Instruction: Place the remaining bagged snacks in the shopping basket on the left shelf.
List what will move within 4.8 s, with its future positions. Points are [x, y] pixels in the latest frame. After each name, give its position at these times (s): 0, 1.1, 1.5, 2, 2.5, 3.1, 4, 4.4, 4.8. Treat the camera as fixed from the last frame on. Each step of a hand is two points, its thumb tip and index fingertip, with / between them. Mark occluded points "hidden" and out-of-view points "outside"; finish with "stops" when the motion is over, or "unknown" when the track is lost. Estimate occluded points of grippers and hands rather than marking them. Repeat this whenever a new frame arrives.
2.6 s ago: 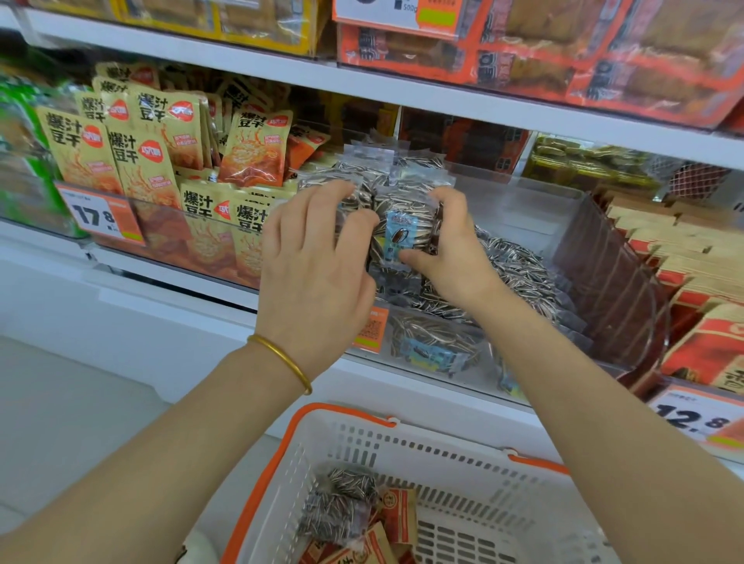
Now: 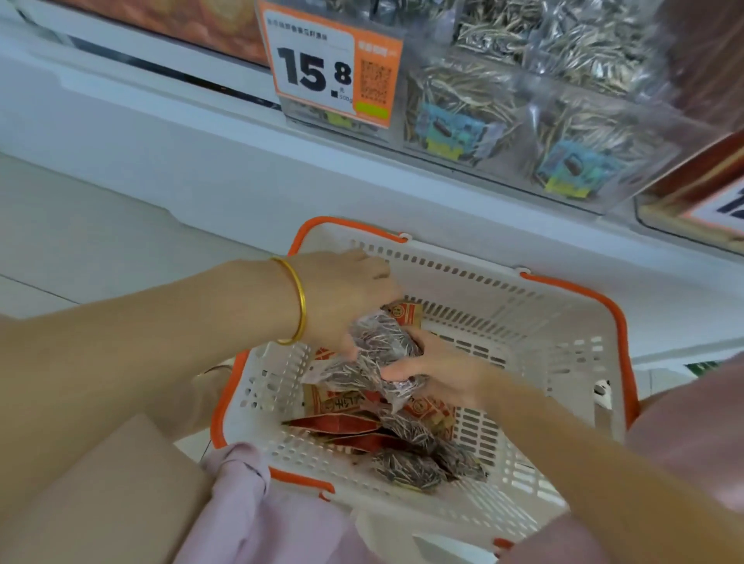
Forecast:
clear bag of sunflower seeds: [387, 349] [459, 311] [468, 297] [553, 150] outside outside stops
clear bag of sunflower seeds: [343, 374] [443, 244] [463, 237] [500, 83] hidden hidden hidden hidden hidden
left hand: [360, 362]/[413, 295] [432, 270]/[428, 250] [494, 311]/[456, 252] [552, 169]/[522, 116] outside outside outside [407, 318]/[405, 307] [413, 319]/[412, 307]
right hand: [369, 383]/[368, 337] [491, 312]/[490, 280] [504, 279]/[506, 237] [547, 225]/[609, 78] outside outside outside [450, 347]/[442, 344] [408, 491]/[391, 406]

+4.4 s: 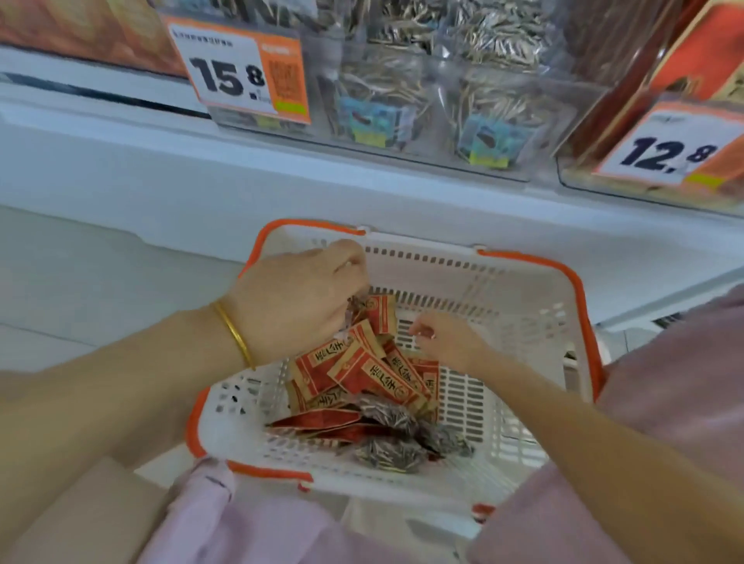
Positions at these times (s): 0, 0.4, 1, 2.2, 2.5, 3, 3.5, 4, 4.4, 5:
pair of clear sunflower seed bags: [387, 436] [385, 433] [386, 399] [461, 270] [480, 241] outside outside outside stops
left hand: [349, 301]/[352, 293] [363, 305]/[365, 294] [385, 285]/[392, 274] [425, 239]/[432, 217] [493, 283]/[451, 199] outside outside outside outside [366, 314]/[357, 312]
right hand: [417, 331]/[410, 329] [390, 475]/[370, 397] [388, 443]/[385, 362] [506, 282]/[488, 241] [514, 215]/[515, 178] outside outside outside outside [443, 408]/[435, 380]

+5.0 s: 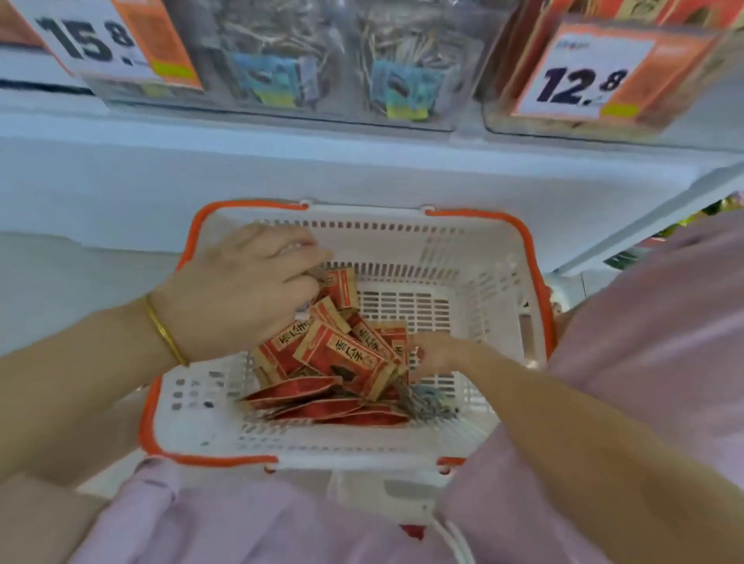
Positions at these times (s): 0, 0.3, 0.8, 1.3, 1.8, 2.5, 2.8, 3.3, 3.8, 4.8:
clear bag of sunflower seeds: [428, 401] [418, 400] [296, 282] [252, 288] [296, 305] [357, 231] [406, 216] [366, 223] hidden outside
clear bag of sunflower seeds: [289, 275] [289, 275] [289, 275] [272, 293] [291, 293] [338, 292] [329, 272] [331, 252] [334, 62] hidden
left hand: [298, 291]/[294, 290] [302, 311]/[294, 311] [252, 321]/[252, 312] [224, 327]/[218, 316] [243, 260]/[239, 256] [338, 283]/[343, 291] [320, 266]/[323, 256] [328, 252]/[325, 230] [294, 18]/outside [230, 27]/[268, 8]
right hand: [408, 372]/[400, 347] [446, 427]/[422, 393] [312, 319]/[327, 287] [288, 315]/[293, 279] [344, 325]/[325, 283] [364, 297]/[358, 243] [397, 234]/[396, 222] [376, 223]/[360, 216] outside/[337, 29] outside

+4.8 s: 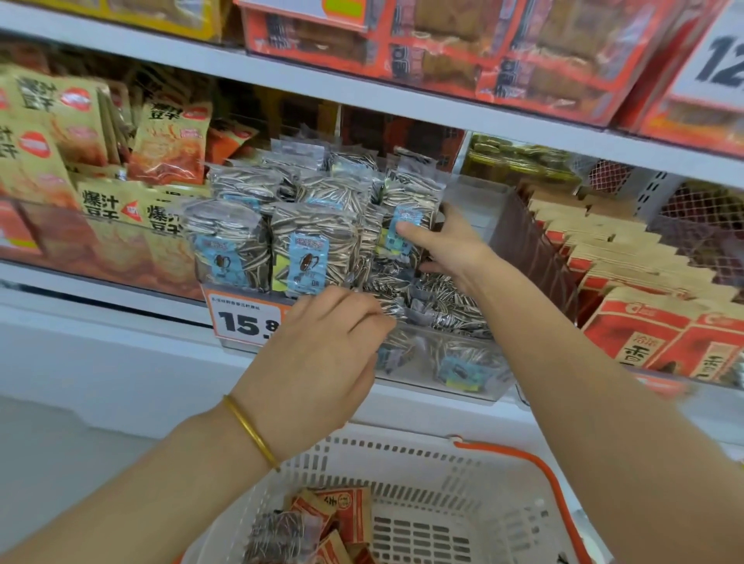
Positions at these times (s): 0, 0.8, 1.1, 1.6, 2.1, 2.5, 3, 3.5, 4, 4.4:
left hand: [368, 350]/[385, 329] [366, 351]/[385, 326] [366, 353]/[385, 327] [366, 353]/[385, 325] [366, 353]/[385, 327] [364, 352]/[383, 326] [366, 352]/[385, 326] [367, 353]/[383, 328] [364, 351]/[384, 324] [253, 514]/[239, 498]
right hand: [394, 220]/[421, 206] [388, 214]/[436, 201] [405, 210]/[446, 193] [384, 236]/[424, 210] [392, 229]/[441, 188] [391, 221]/[431, 200] [394, 239]/[426, 220] [393, 240]/[417, 232] [403, 248]/[438, 235] [324, 495]/[324, 488]

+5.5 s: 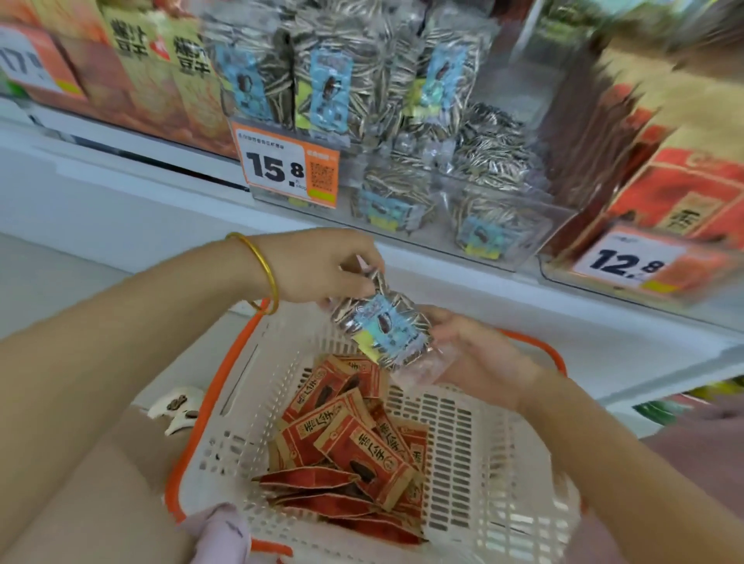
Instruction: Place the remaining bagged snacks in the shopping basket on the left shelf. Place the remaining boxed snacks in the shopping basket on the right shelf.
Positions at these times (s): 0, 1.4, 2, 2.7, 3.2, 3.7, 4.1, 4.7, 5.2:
clear bag of sunflower seeds: [386, 331] [443, 98] [433, 109] stops
red and tan seed packet: [364, 459] [364, 459] [364, 459] [364, 459] [455, 482] [607, 447] [682, 460] outside outside
red and tan seed packet: hidden hidden [378, 426] [378, 426] [540, 421] [686, 416] outside outside hidden
left hand: [378, 283]/[387, 272] [377, 166]/[389, 162] [471, 301]/[475, 302] [457, 378]/[452, 379] [503, 388]/[493, 385] [609, 446]/[528, 375] [632, 408]/[624, 377] outside outside
right hand: [423, 336]/[385, 321] [429, 116]/[475, 77] [545, 312]/[538, 291] [477, 468]/[489, 461] [468, 501]/[486, 469] [607, 471]/[599, 443] [670, 472]/[644, 409] outside [707, 163]/[738, 137]

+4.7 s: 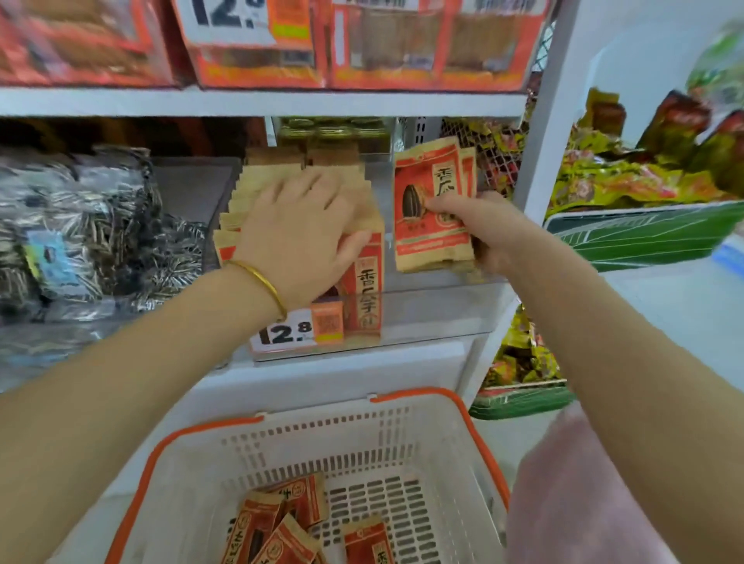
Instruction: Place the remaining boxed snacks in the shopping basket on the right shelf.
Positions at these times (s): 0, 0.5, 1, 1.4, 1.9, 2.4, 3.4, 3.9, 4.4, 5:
red and tan seed packet: [428, 205] [385, 182] stops
red and tan seed packet: [367, 543] [367, 543] [367, 543] [367, 543] [367, 543] [296, 552] outside [368, 489] [360, 487] [388, 451]
red and tan seed packet: [296, 500] [296, 500] [296, 500] [296, 500] [296, 500] [283, 510] [255, 530] [308, 490] [310, 468] [338, 398]
left hand: [367, 227]/[346, 197] [363, 229]/[344, 213] [361, 229]/[344, 213] [300, 406]/[310, 383] [233, 512]/[230, 518] [241, 497]/[250, 480] [223, 510]/[229, 493] [250, 497]/[245, 483] [298, 431]/[281, 442] [360, 380]/[353, 372]
right hand: [422, 203]/[433, 200] [385, 214]/[400, 190] [381, 219]/[408, 189] [358, 365]/[352, 359] [376, 561]/[364, 510] [285, 522]/[293, 519] [280, 550]/[273, 535] [356, 443]/[347, 428] [348, 456]/[342, 449] [371, 410]/[382, 354]

